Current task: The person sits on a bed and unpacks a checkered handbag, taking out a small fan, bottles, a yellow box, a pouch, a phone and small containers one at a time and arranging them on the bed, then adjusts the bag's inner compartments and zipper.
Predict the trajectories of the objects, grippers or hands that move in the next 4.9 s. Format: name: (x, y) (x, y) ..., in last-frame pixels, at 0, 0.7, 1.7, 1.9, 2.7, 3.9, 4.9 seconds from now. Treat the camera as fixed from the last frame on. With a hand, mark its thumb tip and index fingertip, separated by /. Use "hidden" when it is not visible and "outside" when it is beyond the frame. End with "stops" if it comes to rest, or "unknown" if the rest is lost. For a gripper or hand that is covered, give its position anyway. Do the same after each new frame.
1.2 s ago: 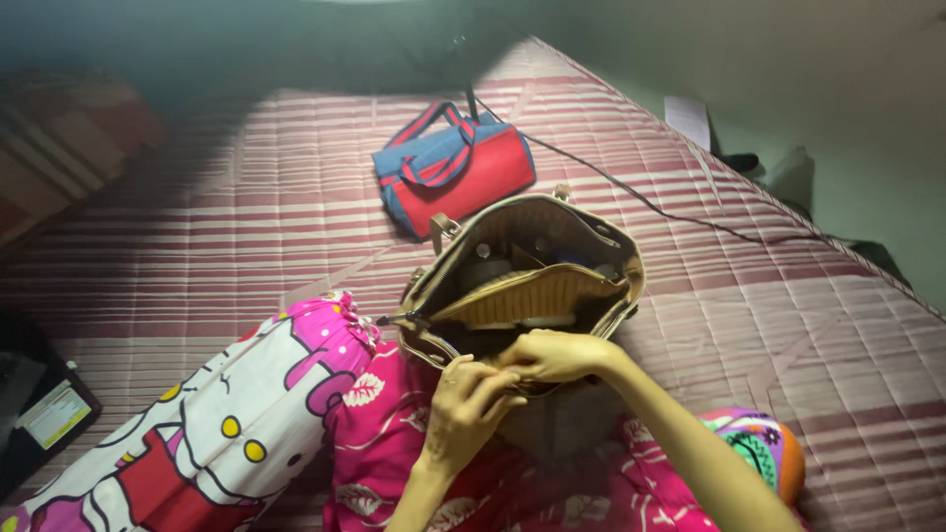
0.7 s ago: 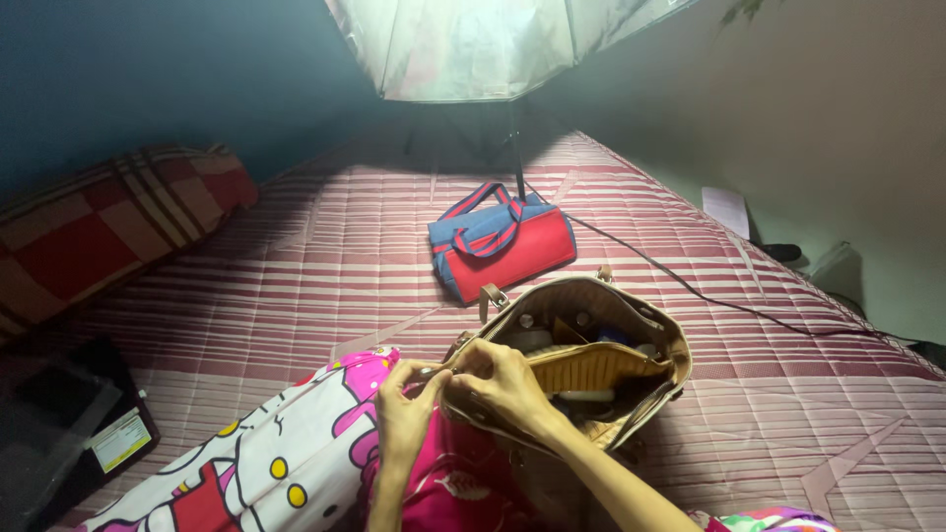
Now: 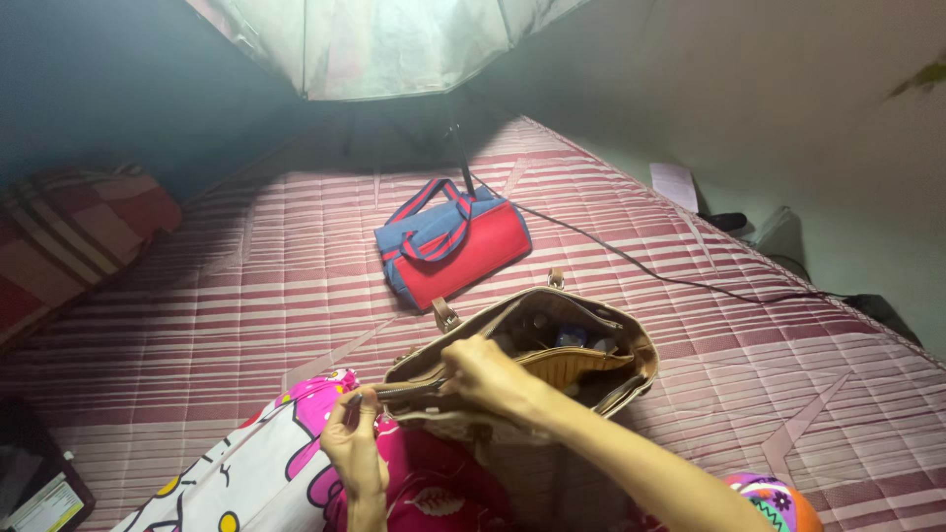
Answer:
checkered handbag: (525, 377) (503, 374) (509, 365) (508, 364) (505, 387) (503, 387) (497, 381)
left hand: (370, 391)/(372, 389) (356, 389)/(341, 380) (500, 359)/(464, 299) (505, 327)/(480, 272) (507, 435)/(514, 408) (535, 425)/(535, 419) (531, 400)/(532, 386)
right hand: (448, 384)/(457, 375) (639, 358)/(654, 323) (560, 377)/(551, 314) (501, 331)/(506, 283) (551, 422)/(554, 410) (621, 362)/(639, 356) (580, 365)/(593, 369)

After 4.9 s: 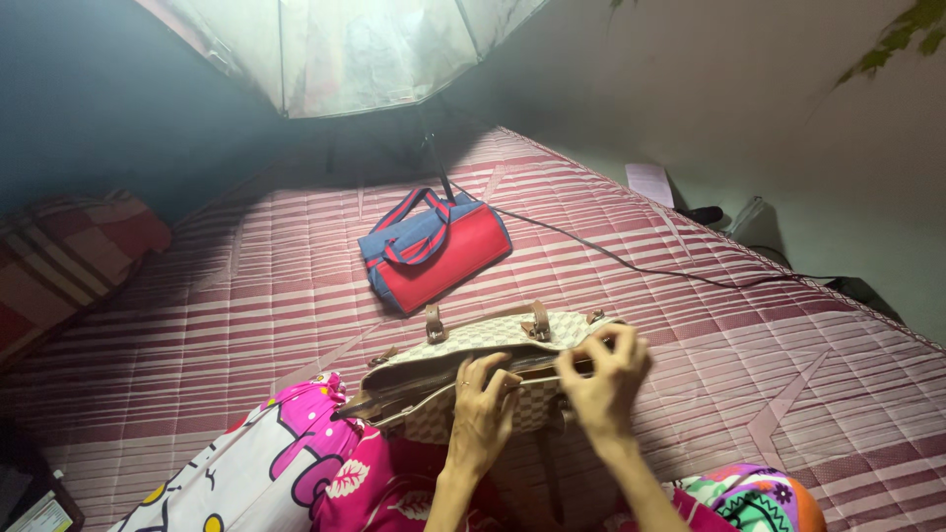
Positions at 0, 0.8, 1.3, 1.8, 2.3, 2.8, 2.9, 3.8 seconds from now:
checkered handbag: (480, 377) (504, 376) (499, 377) (497, 370) (500, 365) (490, 369) stops
left hand: (515, 394)/(514, 379) (371, 389)/(376, 368) (460, 415)/(432, 357) (437, 421)/(396, 348) (454, 402)/(465, 352) (581, 348)/(571, 330) (580, 349)/(576, 339) (570, 350)/(569, 339)
right hand: (561, 356)/(573, 359) (531, 400)/(544, 377) (555, 371)/(560, 324) (488, 388)/(469, 370) (580, 355)/(587, 348) (587, 339)/(587, 326) (590, 344)/(587, 323) (578, 347)/(581, 325)

